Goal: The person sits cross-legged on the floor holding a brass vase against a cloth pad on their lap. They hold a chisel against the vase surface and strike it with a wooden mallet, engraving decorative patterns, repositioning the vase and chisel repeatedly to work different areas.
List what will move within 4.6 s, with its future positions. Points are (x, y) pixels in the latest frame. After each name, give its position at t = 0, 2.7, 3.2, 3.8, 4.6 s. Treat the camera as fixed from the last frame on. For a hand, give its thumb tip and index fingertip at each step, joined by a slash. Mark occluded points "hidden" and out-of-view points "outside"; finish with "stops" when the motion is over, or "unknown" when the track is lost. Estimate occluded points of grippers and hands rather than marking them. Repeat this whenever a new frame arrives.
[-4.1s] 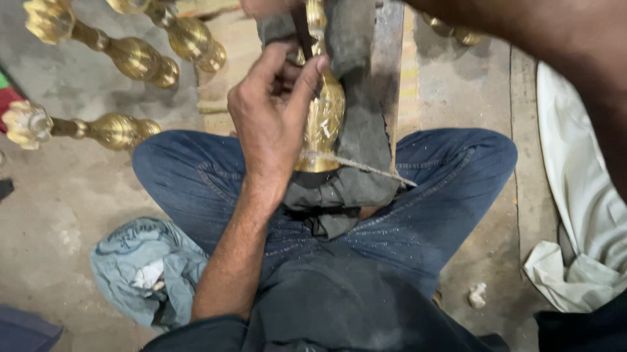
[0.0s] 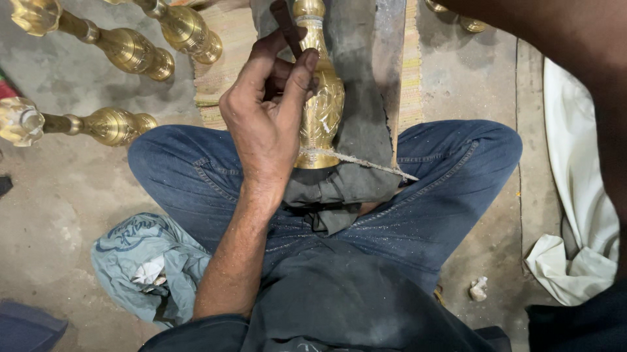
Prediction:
dark metal chisel: (291, 34) (296, 62) (296, 64) (297, 71) (300, 79)
wooden block mallet: hidden hidden hidden (284, 34) (310, 42)
left hand: (309, 59)/(295, 32) (317, 81)/(297, 55) (315, 85)/(298, 62) (315, 87)/(296, 70) (315, 90)/(293, 69)

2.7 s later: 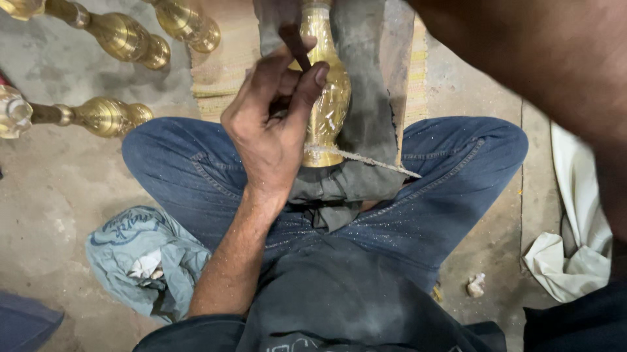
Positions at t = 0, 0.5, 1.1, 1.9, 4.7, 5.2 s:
dark metal chisel: (299, 54) (299, 56) (300, 63) (303, 72) (297, 65) (301, 78)
wooden block mallet: hidden hidden (287, 23) (315, 32) hidden hidden
left hand: (321, 74)/(300, 46) (319, 79)/(302, 53) (319, 81)/(299, 62) (319, 83)/(295, 61) (320, 89)/(300, 64) (317, 88)/(299, 75)

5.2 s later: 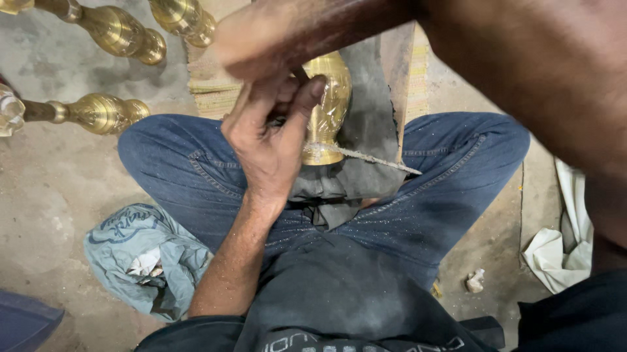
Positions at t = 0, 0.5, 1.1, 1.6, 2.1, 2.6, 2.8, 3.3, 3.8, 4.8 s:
engraved brass vase: (328, 70) (328, 70) (313, 56) (310, 51) (318, 54) stops
dark metal chisel: (300, 74) (265, 98) (260, 179) (249, 77) (327, 20) (328, 25) (332, 24) (332, 30) (334, 26) (334, 22)
wooden block mallet: hidden (308, 23) (338, 49) (303, 53) (394, 13) outside outside outside outside outside
left hand: (317, 84)/(298, 70) (284, 92)/(273, 90) (269, 182)/(267, 169) (271, 98)/(262, 76) (336, 42)/(332, 22) (336, 45)/(333, 21) (339, 47)/(338, 17) (340, 45)/(333, 22) (340, 46)/(338, 21) (338, 43)/(339, 13)

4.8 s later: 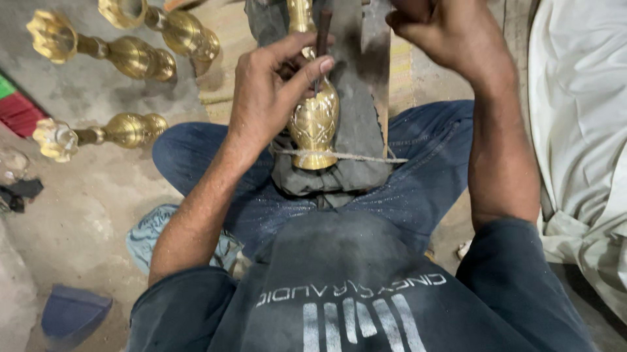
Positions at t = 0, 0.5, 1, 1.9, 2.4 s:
wooden block mallet: (411, 8) (377, 12) (377, 9) (378, 10) (383, 12)
right hand: (391, 21)/(415, 18) (405, 33)/(411, 15) (397, 32)/(413, 11) (412, 18)/(418, 9) (405, 40)/(422, 14)

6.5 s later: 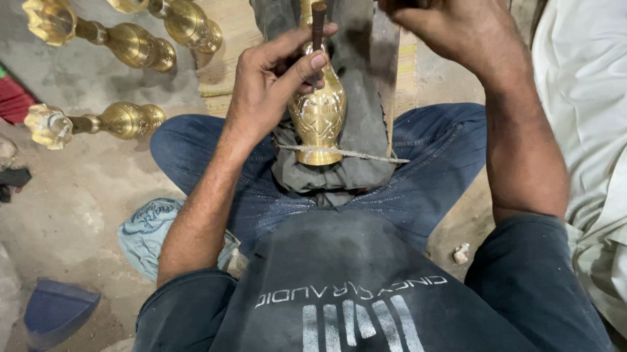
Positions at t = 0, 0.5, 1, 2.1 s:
dark metal chisel: (317, 37) (308, 43) (286, 43) (277, 103)
wooden block mallet: hidden (354, 7) (379, 18) (321, 41)
left hand: (322, 62)/(327, 30) (315, 63)/(316, 35) (286, 53)/(285, 28) (283, 114)/(282, 93)

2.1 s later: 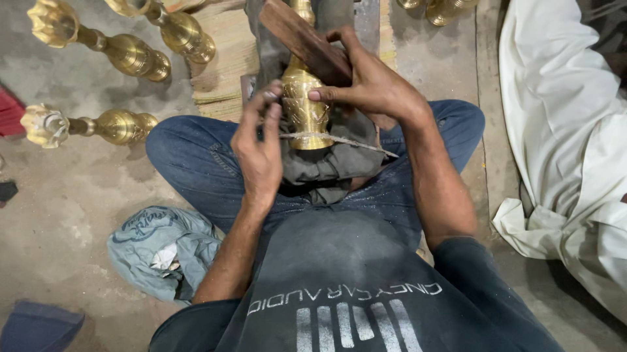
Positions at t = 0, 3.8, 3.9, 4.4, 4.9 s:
engraved brass vase: (305, 73) (336, 112) stops
dark metal chisel: (269, 100) (297, 87) (300, 97) stops
wooden block mallet: (309, 44) hidden (335, 79) (330, 79) (325, 79)
left hand: (276, 109)/(274, 91) (307, 101)/(295, 85) (307, 102)/(298, 87) (306, 101)/(296, 78) (310, 103)/(303, 81)

